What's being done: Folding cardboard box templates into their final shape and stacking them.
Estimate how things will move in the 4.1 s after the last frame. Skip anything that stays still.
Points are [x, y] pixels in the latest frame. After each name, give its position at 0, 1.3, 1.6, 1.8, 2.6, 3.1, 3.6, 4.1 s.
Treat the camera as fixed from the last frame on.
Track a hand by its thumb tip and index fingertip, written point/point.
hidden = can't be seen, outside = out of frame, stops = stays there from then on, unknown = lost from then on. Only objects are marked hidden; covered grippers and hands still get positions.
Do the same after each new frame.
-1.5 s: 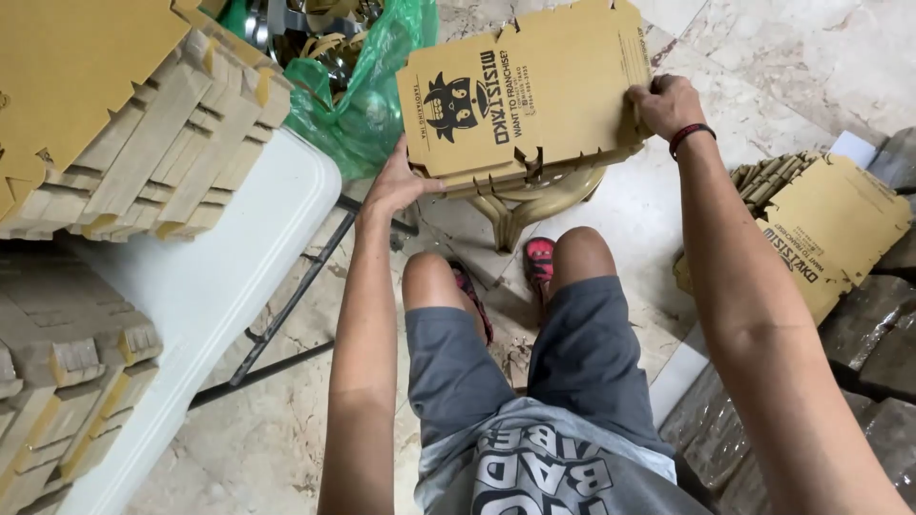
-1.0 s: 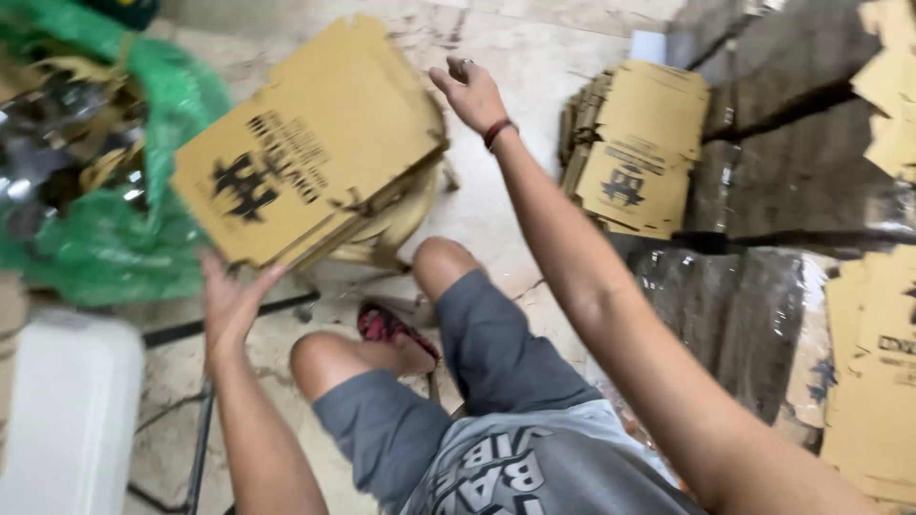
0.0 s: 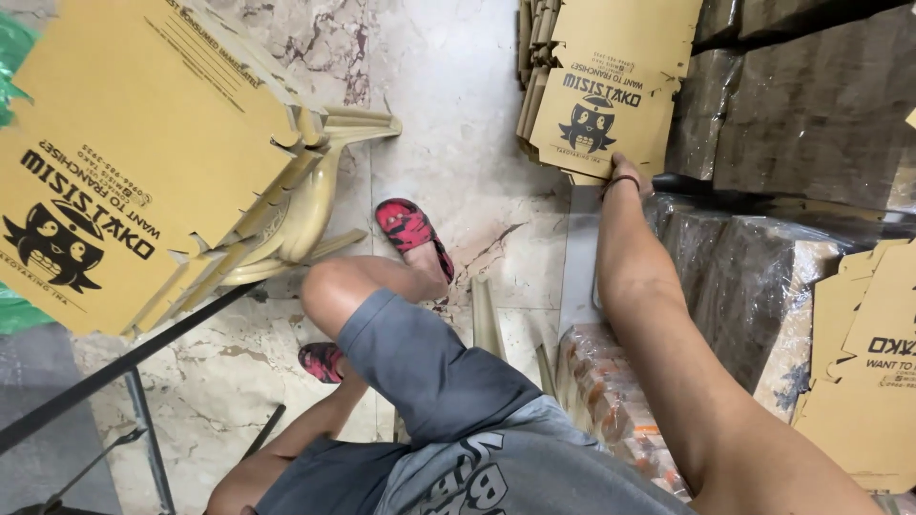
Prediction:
stack of printed cardboard box templates: [613, 72] [672, 194] [585, 151] [334, 339] outside outside outside outside
right hand: [618, 146]/[640, 179] [704, 185]/[732, 133] [699, 240]/[701, 244] [561, 215]/[568, 203] outside [280, 485]/[257, 448] outside/[247, 475] [313, 511]/[262, 470]

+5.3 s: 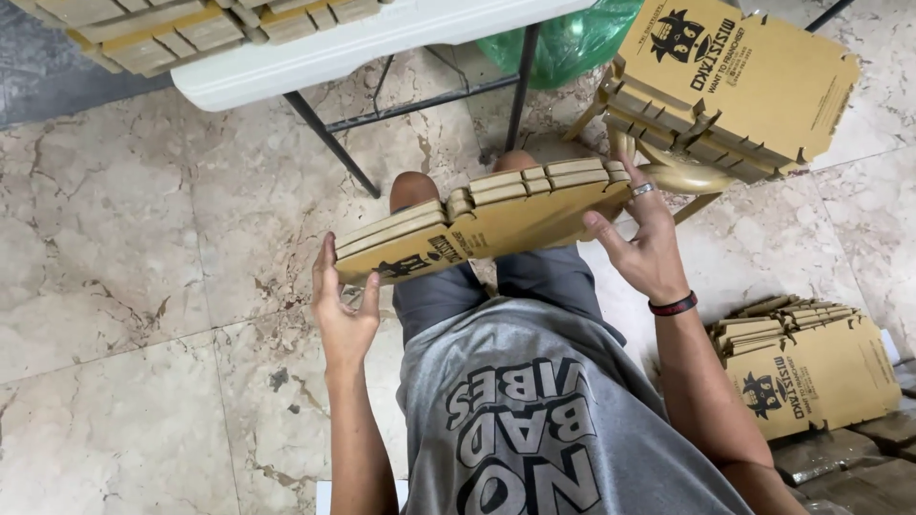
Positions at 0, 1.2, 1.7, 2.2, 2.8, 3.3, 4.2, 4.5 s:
stack of printed cardboard box templates: [484, 222] [491, 251] [490, 207] [486, 252] [482, 271] [484, 278] [494, 289] [490, 303]
left hand: [370, 278]/[326, 238] [375, 296]/[340, 255] [395, 246]/[376, 238] [385, 262]/[379, 258] [381, 275]/[409, 267] [376, 294]/[389, 289] [405, 209]/[431, 246] [381, 221]/[422, 246]
right hand: [587, 215]/[620, 152] [610, 230]/[618, 195] [569, 169]/[585, 175] [558, 184]/[592, 198] [463, 197]/[488, 193] [475, 199]/[506, 194] [437, 266]/[471, 237] [415, 274]/[450, 253]

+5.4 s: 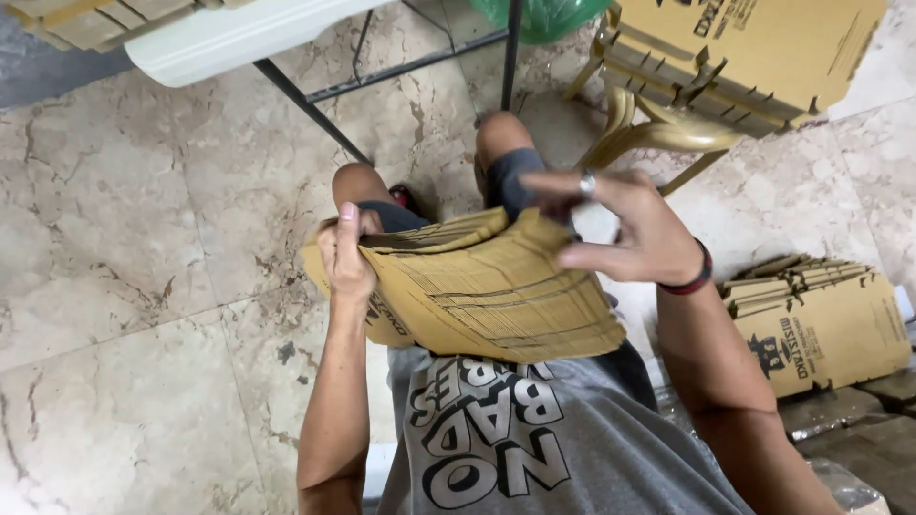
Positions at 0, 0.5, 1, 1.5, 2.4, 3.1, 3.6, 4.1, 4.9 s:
stack of printed cardboard box templates: [472, 289] [494, 287] [485, 291] [474, 279] [477, 276] [467, 278] [470, 276] [462, 279] [461, 280]
right hand: [557, 265]/[529, 196] [592, 299]/[585, 299] [579, 302]/[577, 303] [570, 286]/[542, 246] [564, 248]/[547, 189] [546, 294]/[520, 241] [545, 278]/[521, 227] [539, 288]/[515, 240] [542, 269]/[511, 238]

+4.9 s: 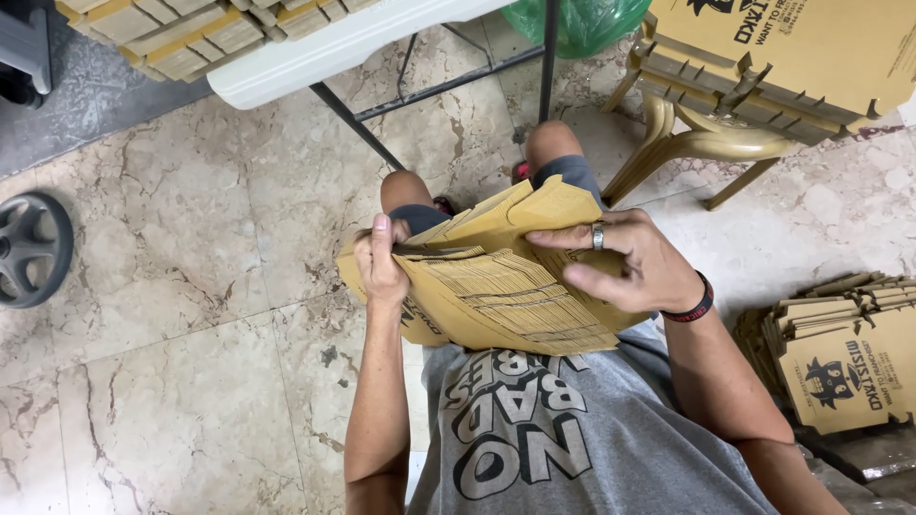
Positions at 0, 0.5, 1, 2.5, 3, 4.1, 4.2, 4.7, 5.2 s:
stack of printed cardboard box templates: [490, 279] [487, 277] [484, 272] [473, 276] stops
right hand: [565, 267]/[536, 237] [553, 290]/[533, 238] [550, 260]/[528, 222] [531, 292]/[514, 223] [533, 270]/[517, 216] [518, 262]/[502, 219] [520, 239]/[497, 211] [505, 294]/[488, 227] [509, 286]/[491, 227]

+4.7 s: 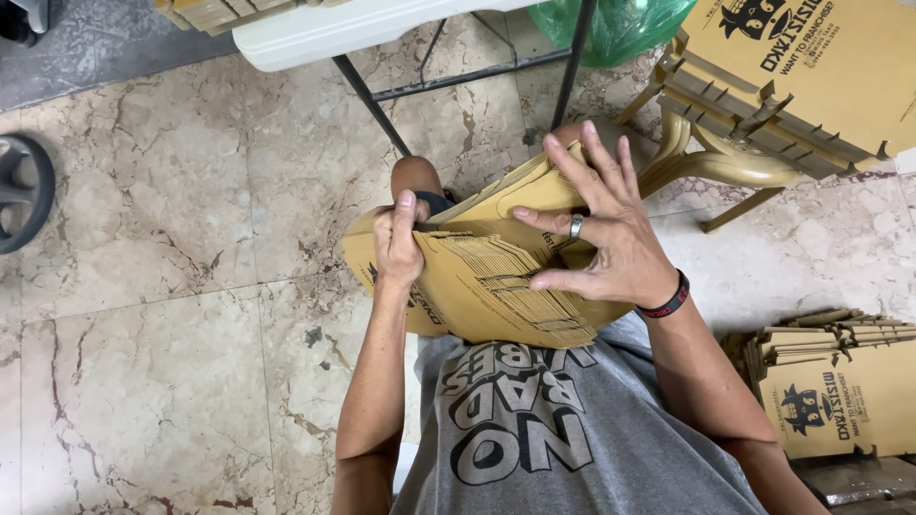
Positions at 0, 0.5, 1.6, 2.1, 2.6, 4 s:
left hand: [407, 196]/[410, 240] [407, 198]/[407, 241] [405, 197]/[406, 241] [405, 197]/[410, 240] [406, 197]/[408, 239] [530, 190]/[527, 187]
right hand: [525, 285]/[516, 216] [529, 278]/[519, 216] [532, 259]/[523, 209] [520, 293]/[504, 218] [520, 280]/[507, 218] [557, 254]/[559, 235]

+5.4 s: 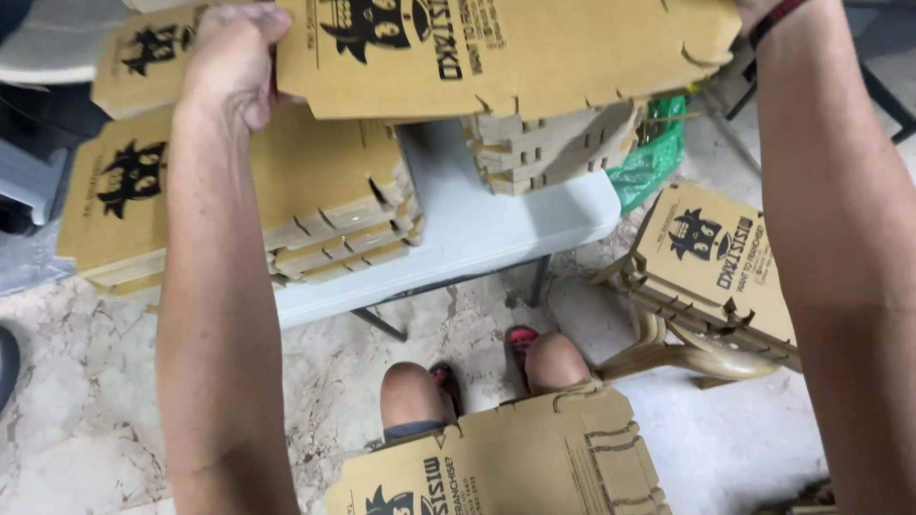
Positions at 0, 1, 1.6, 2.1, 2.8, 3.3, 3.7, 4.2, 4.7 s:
stack of printed cardboard box templates: [501, 465] [511, 496] outside outside [530, 484] [543, 468] [682, 383] [808, 230] [780, 250]
thin bunch of printed cardboard box templates: [501, 46] hidden hidden hidden hidden [442, 47] [442, 47] [442, 47] hidden
left hand: [282, 18]/[288, 3] [496, 395]/[499, 368] [553, 432]/[524, 416] [501, 425]/[481, 384] [389, 511]/[363, 509] [407, 475]/[383, 434] [531, 346]/[511, 319] [697, 185]/[697, 173] [684, 254]/[660, 208]

